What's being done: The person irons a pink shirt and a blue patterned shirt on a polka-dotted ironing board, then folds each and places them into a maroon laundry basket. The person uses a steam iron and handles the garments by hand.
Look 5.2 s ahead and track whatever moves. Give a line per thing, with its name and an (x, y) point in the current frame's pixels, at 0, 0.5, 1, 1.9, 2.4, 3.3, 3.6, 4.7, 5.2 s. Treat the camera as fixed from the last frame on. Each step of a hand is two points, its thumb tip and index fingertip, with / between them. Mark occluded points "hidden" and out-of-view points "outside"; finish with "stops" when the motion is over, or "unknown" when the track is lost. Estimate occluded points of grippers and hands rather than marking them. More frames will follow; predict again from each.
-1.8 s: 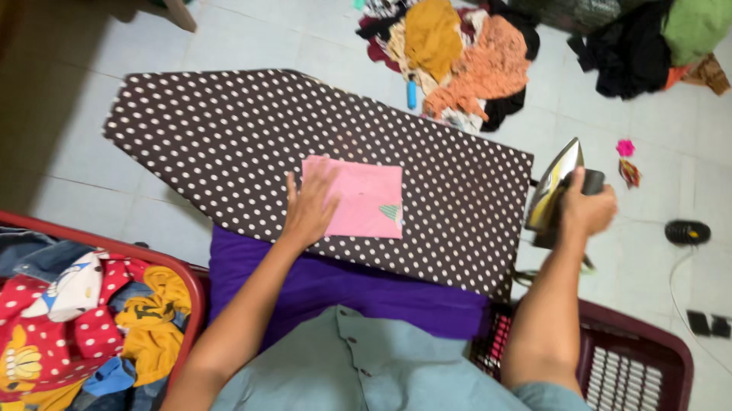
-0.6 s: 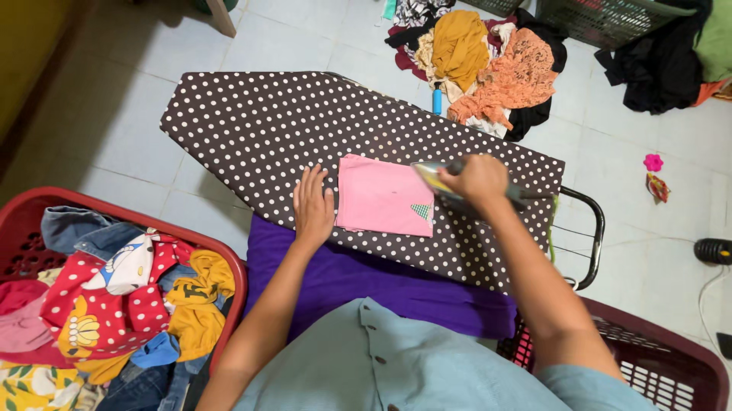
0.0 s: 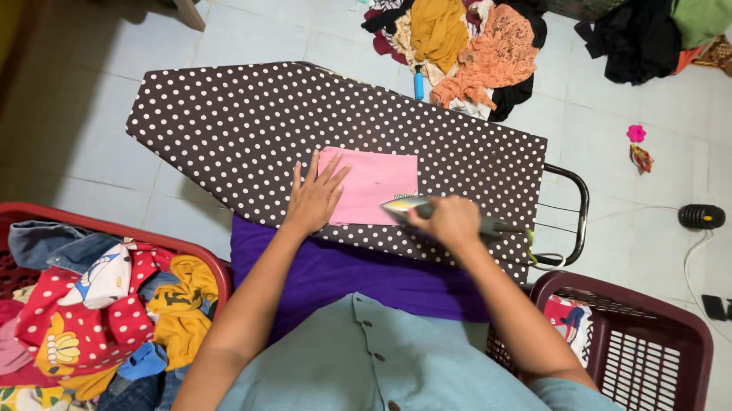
steam iron: (437, 218) (551, 227) (551, 227) (410, 205) (407, 167) (398, 179) (452, 182) (563, 195) (563, 195)
pink shirt with yellow bear: (367, 187) (373, 178) (391, 191) (387, 182) (381, 184) (386, 186) (383, 180) (390, 199) (523, 313)
left hand: (341, 189)/(347, 167) (338, 185)/(337, 173) (350, 159)/(381, 173) (357, 225)/(355, 226) (357, 227)/(356, 227) (356, 225)/(355, 225) (355, 225)/(354, 226) (375, 237)/(375, 233) (472, 335)/(470, 319)
right hand: (410, 212)/(430, 206) (426, 173)/(447, 182) (409, 230)/(394, 210) (384, 191)/(405, 189) (382, 152)/(404, 152) (367, 156)/(392, 157) (433, 165)/(455, 165) (452, 217)/(446, 234) (510, 312)/(500, 289)

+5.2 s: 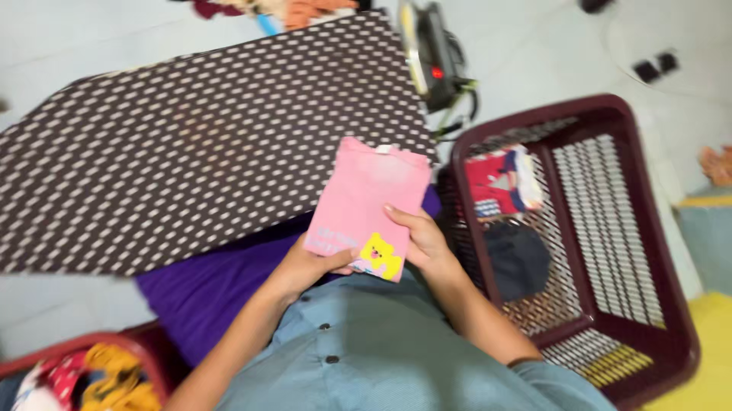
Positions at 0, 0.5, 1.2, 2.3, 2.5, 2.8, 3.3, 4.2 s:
pink shirt with yellow bear: (367, 209) (542, 171) (506, 178) hidden hidden hidden hidden hidden
dusty pink garment: hidden hidden hidden outside outside outside outside (142, 404)
mustard yellow printed garment: (117, 379) (117, 379) (117, 379) (117, 379) (117, 379) (117, 379) (135, 384) (136, 304)
left hand: (354, 252)/(355, 238) (493, 180)/(487, 159) (472, 179)/(471, 167) (228, 268)/(183, 254) (128, 338)/(58, 356) outside outside (188, 364)/(175, 349)
right hand: (389, 209)/(379, 192) (542, 185)/(540, 171) (509, 198)/(514, 187) (225, 267)/(196, 226) (124, 337)/(67, 314) (98, 383)/(48, 384) (117, 379)/(81, 378) (96, 395)/(62, 399)

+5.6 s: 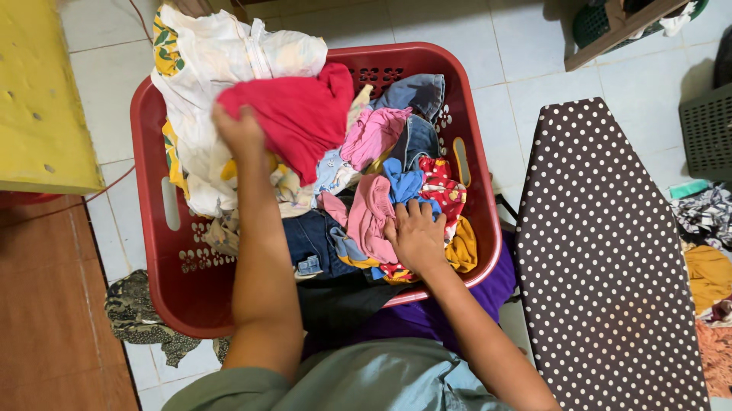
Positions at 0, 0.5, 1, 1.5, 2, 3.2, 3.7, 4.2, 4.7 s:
light blue vehicle-print shirt: (332, 174) (332, 174) (332, 174) (332, 174) (363, 168) outside (648, 375) (608, 383) (596, 372)
plain red garment: (292, 114) (308, 108) (308, 108) (308, 108) (306, 113) (313, 90) stops
bright blue garment: (406, 186) (408, 181) (416, 183) (417, 180) (414, 176) (433, 175) stops
left hand: (240, 97)/(223, 89) (375, 140)/(367, 133) (335, 143)/(347, 128) (329, 137)/(327, 137) (336, 148)/(334, 157) (617, 264)/(671, 272) (506, 295)/(520, 274) (462, 318)/(466, 311) (553, 368)/(552, 352)
right hand: (388, 221)/(402, 213) (390, 219)/(404, 208) (397, 216)/(412, 212) (398, 215)/(414, 213) (402, 209)/(418, 189) outside outside outside (527, 388)/(538, 387)

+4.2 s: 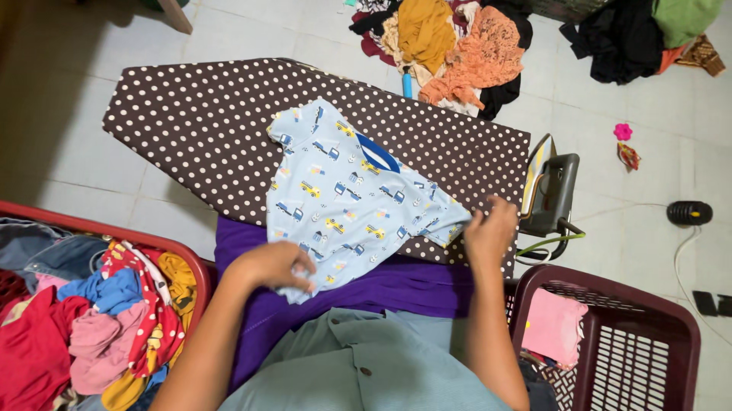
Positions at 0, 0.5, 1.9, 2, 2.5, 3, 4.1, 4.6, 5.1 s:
light blue vehicle-print shirt: (349, 200) (347, 200) (336, 208) (330, 211) (311, 219) (302, 223) (311, 218) (316, 218) (326, 220)
left hand: (306, 279)/(310, 267) (395, 201)/(386, 193) (376, 228)/(366, 214) (372, 229)/(359, 217) (362, 235)/(347, 225) (362, 240)/(352, 225) (366, 247)/(368, 231) (370, 252)/(364, 218) (333, 219)/(319, 204)
right hand: (478, 212)/(491, 200) (405, 232)/(407, 223) (382, 236)/(385, 230) (382, 237)/(380, 231) (365, 251)/(368, 244) (366, 250)/(363, 239) (380, 242)/(379, 238) (381, 241)/(384, 242) (410, 230)/(400, 255)

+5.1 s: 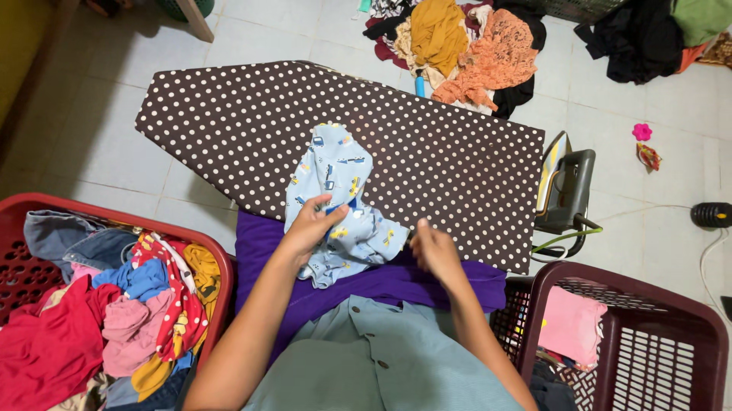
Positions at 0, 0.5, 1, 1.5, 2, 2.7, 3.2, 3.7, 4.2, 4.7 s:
steam iron: (565, 186) (565, 186) (565, 186) (565, 186) (565, 186) (565, 186) (565, 186) (565, 186) (556, 176) (468, 201)
light blue vehicle-print shirt: (339, 208) (342, 204) (396, 233) (384, 208) (379, 206) (386, 206) (386, 205) (395, 194) (392, 196) (387, 209)
left hand: (344, 210)/(330, 197) (333, 204)/(329, 184) (382, 254)/(388, 184) (390, 171)/(366, 123) (423, 208)/(429, 172) (439, 192)/(446, 170) (464, 163)/(459, 159) (456, 162)/(465, 154) (438, 177)/(431, 142) (412, 167)/(396, 158)
right hand: (421, 218)/(411, 245) (406, 231)/(411, 238) (536, 221)/(532, 229) (452, 185)/(462, 174) (460, 180)/(462, 180) (463, 186)/(462, 183) (462, 184)/(463, 183) (454, 176)/(462, 158) (564, 165)/(582, 167) (458, 169)/(474, 181)

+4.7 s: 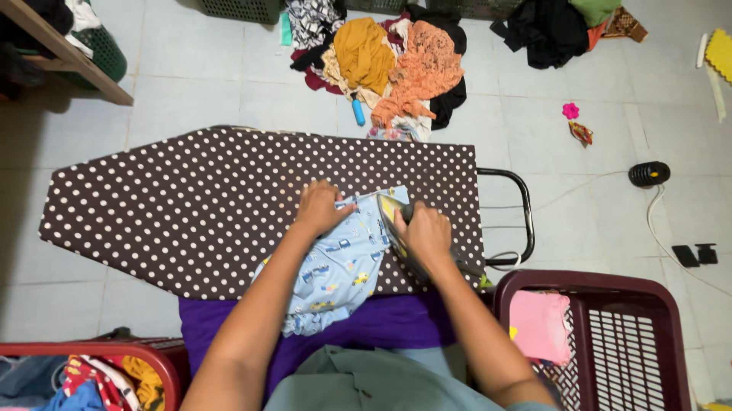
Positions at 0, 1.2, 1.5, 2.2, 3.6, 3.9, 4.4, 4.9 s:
steam iron: (414, 237) (389, 218) (413, 219) (396, 234) (494, 216) (494, 216) (438, 229) (367, 237)
light blue vehicle-print shirt: (337, 257) (335, 261) (339, 255) (337, 257) (329, 133) (333, 200) (315, 209) (310, 191)
left hand: (355, 209)/(337, 202) (341, 201)/(328, 189) (340, 202)/(328, 192) (338, 202)/(327, 190) (302, 178)/(306, 155) (332, 286)/(332, 271) (312, 257)/(284, 256) (315, 250)/(300, 250)
right hand: (397, 207)/(418, 214) (371, 197)/(393, 197) (399, 197)/(422, 202) (376, 213)/(398, 215) (441, 139)/(430, 128) (427, 250)/(417, 241) (434, 187)/(451, 196) (359, 208)/(381, 213)

